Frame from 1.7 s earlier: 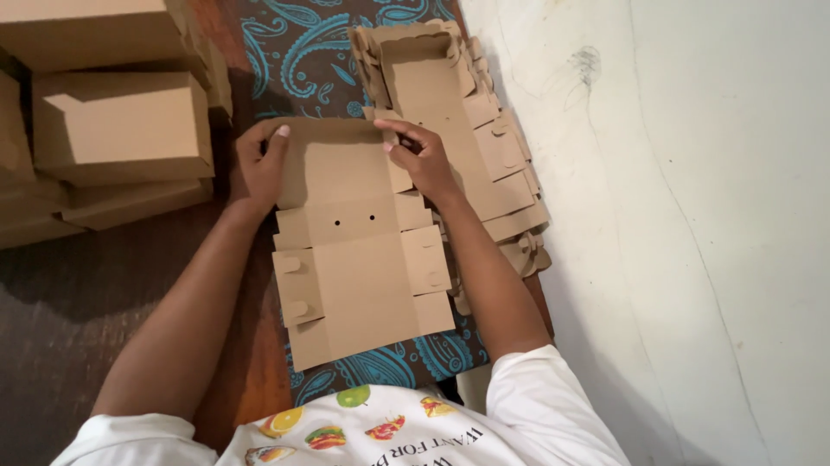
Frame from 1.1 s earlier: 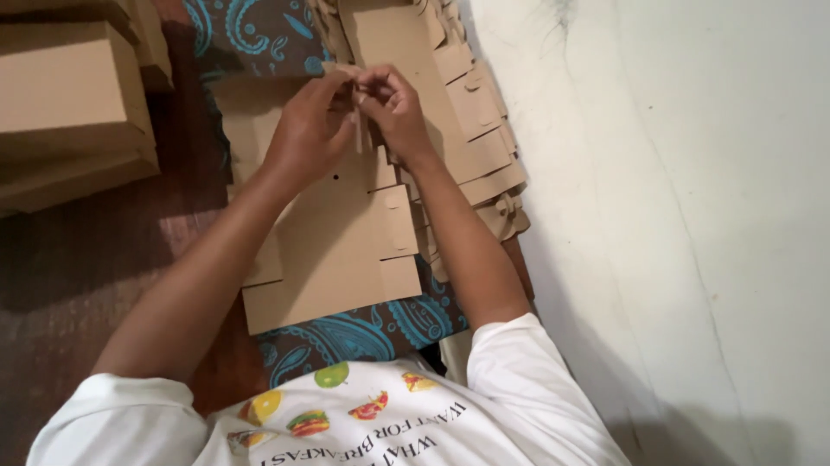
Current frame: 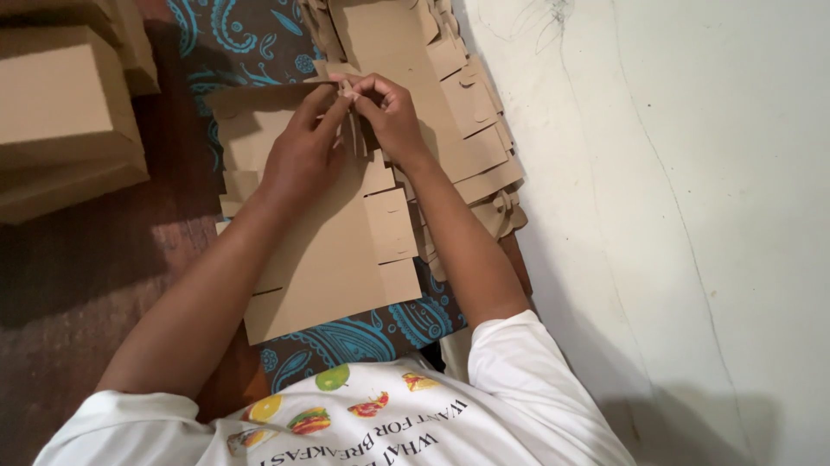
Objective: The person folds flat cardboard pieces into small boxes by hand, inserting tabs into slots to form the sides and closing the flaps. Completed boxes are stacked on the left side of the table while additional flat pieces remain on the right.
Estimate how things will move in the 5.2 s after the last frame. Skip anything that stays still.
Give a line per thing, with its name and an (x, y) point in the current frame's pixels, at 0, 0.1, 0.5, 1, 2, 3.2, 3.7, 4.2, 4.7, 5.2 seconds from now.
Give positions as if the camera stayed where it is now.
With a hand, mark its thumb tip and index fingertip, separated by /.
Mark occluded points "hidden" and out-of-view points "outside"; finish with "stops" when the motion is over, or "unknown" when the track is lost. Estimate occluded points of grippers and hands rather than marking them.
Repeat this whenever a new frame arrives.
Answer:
left hand: (334, 146)/(347, 98) (332, 142)/(345, 95) (331, 141)/(346, 96) (326, 137)/(333, 90) (330, 151)/(310, 105) (347, 158)/(344, 99) (344, 162)/(345, 103) (345, 164)/(346, 103) (351, 169)/(352, 107) (349, 169)/(357, 108)
right hand: (353, 100)/(352, 103) (352, 98)/(356, 107) (359, 95)/(361, 101) (360, 90)/(355, 89) (348, 95)/(349, 80) (350, 95)/(335, 81) (350, 100)/(344, 68) (349, 100)/(345, 80) (354, 96)/(355, 80) (358, 93)/(356, 80)

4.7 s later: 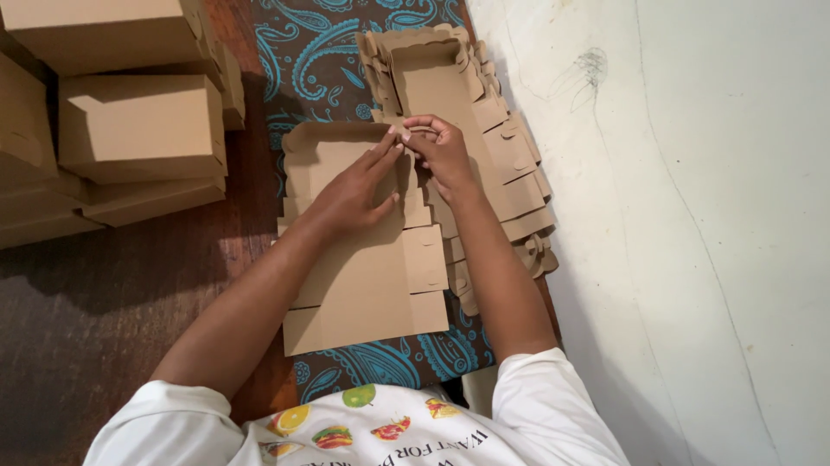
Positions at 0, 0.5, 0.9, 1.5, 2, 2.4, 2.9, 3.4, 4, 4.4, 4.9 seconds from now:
brown cardboard box blank with tabs and two holes: (362, 238) (362, 239) (359, 239) (363, 243) (361, 239) (358, 225) (359, 223) (357, 225) (354, 221) (354, 227) (348, 228)
left hand: (394, 202)/(401, 147) (393, 202)/(406, 149) (390, 201)/(404, 151) (388, 196)/(395, 147) (368, 167)/(378, 145) (304, 143)/(308, 126) (309, 144)/(307, 123) (298, 148)/(298, 130) (294, 146)/(297, 112) (299, 150)/(304, 123) (305, 139)/(309, 128)
right hand: (403, 138)/(405, 125) (407, 136)/(406, 125) (405, 139)/(408, 124) (397, 145)/(400, 133) (407, 144)/(409, 141) (414, 136)/(415, 131) (411, 136)/(414, 132) (410, 137)/(418, 116) (349, 149)/(335, 104) (332, 162)/(310, 118) (339, 169)/(318, 123)

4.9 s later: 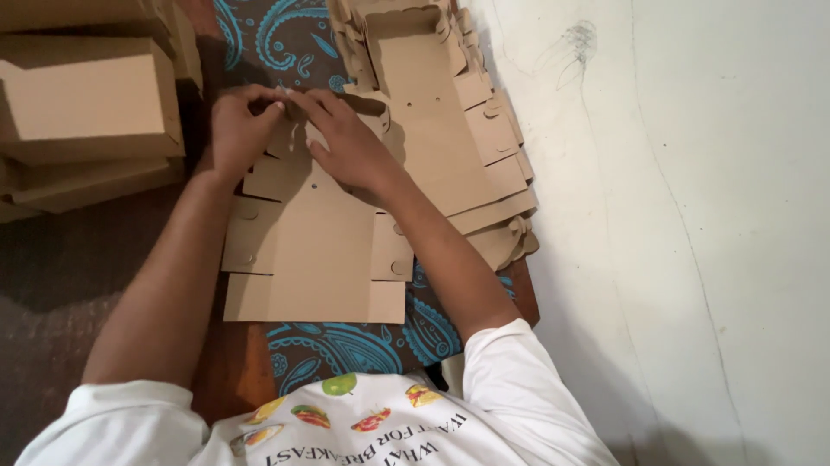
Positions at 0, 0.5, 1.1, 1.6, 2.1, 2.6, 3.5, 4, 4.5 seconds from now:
brown cardboard box blank with tabs and two holes: (326, 207) (320, 215) (326, 218) (325, 219) (324, 220) (314, 215) (310, 196) (321, 201) (324, 199)
left hand: (276, 111)/(280, 99) (276, 109)/(268, 95) (279, 112)/(267, 96) (277, 114)/(263, 100) (275, 113)/(276, 102) (253, 114)/(261, 100) (344, 180)/(354, 165) (374, 193)/(380, 184) (379, 190)/(379, 179)
right hand: (315, 144)/(290, 93) (292, 144)/(282, 89) (305, 148)/(296, 110) (304, 151)/(289, 121) (307, 144)/(299, 105) (321, 134)/(302, 80) (401, 181)/(394, 165) (387, 184)/(378, 169) (381, 179)/(382, 162)

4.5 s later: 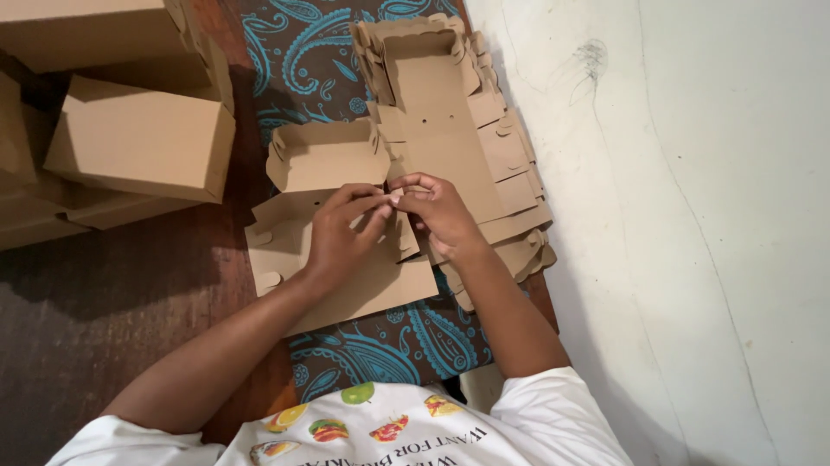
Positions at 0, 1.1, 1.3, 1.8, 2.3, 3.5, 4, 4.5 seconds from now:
brown cardboard box blank with tabs and two holes: (337, 220) (340, 220) (342, 214) (343, 210) stops
left hand: (389, 211)/(389, 201) (380, 217)/(386, 198) (377, 211)/(382, 192) (279, 204)/(278, 204) (272, 199)/(271, 182) (276, 203)/(270, 180) (268, 205)/(273, 202) (281, 212)/(270, 196)
right hand: (392, 200)/(392, 184) (383, 210)/(388, 195) (396, 205)/(396, 187) (396, 205)/(404, 168) (332, 257)/(298, 217) (319, 209)/(310, 191) (321, 204)/(310, 193) (316, 210)/(314, 199)

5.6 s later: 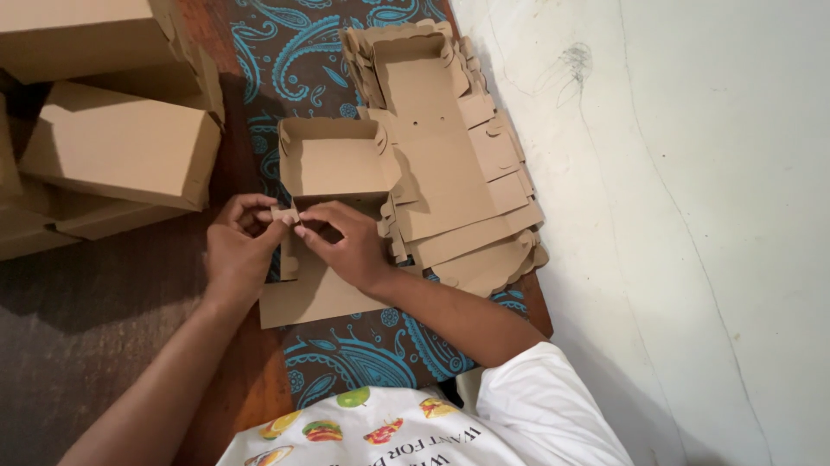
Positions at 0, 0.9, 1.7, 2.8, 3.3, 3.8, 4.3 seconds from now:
brown cardboard box blank with tabs and two holes: (337, 212) (336, 213) (321, 207) (303, 177) (289, 175) (289, 170) (286, 169)
left hand: (286, 221)/(274, 206) (283, 214)/(282, 214) (275, 221)/(267, 226) (346, 264)/(338, 223) (339, 261)/(318, 213) (345, 267)/(336, 230) (350, 241)/(335, 240)
right hand: (301, 227)/(301, 215) (301, 227)/(294, 209) (376, 243)/(378, 218) (378, 234)/(380, 203) (365, 235)/(382, 216) (347, 225)/(341, 208) (349, 221)/(346, 180)

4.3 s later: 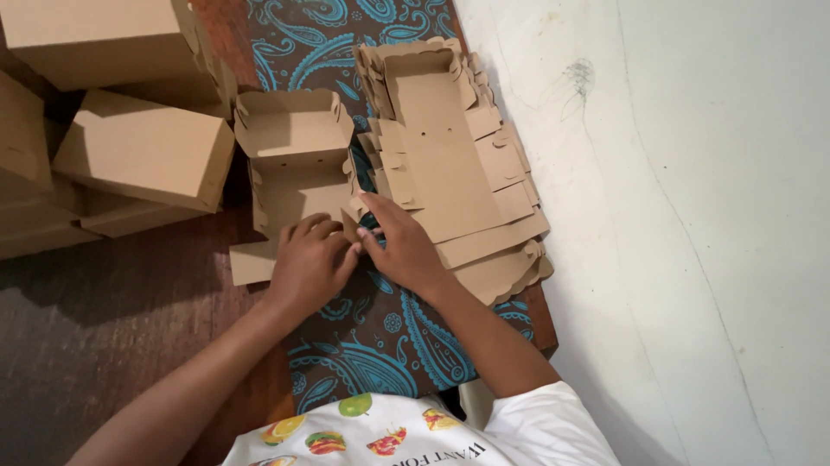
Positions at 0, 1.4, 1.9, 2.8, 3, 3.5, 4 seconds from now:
left hand: (360, 250)/(346, 248) (363, 224)/(364, 210) (365, 222)/(362, 207) (360, 218)/(360, 203) stops

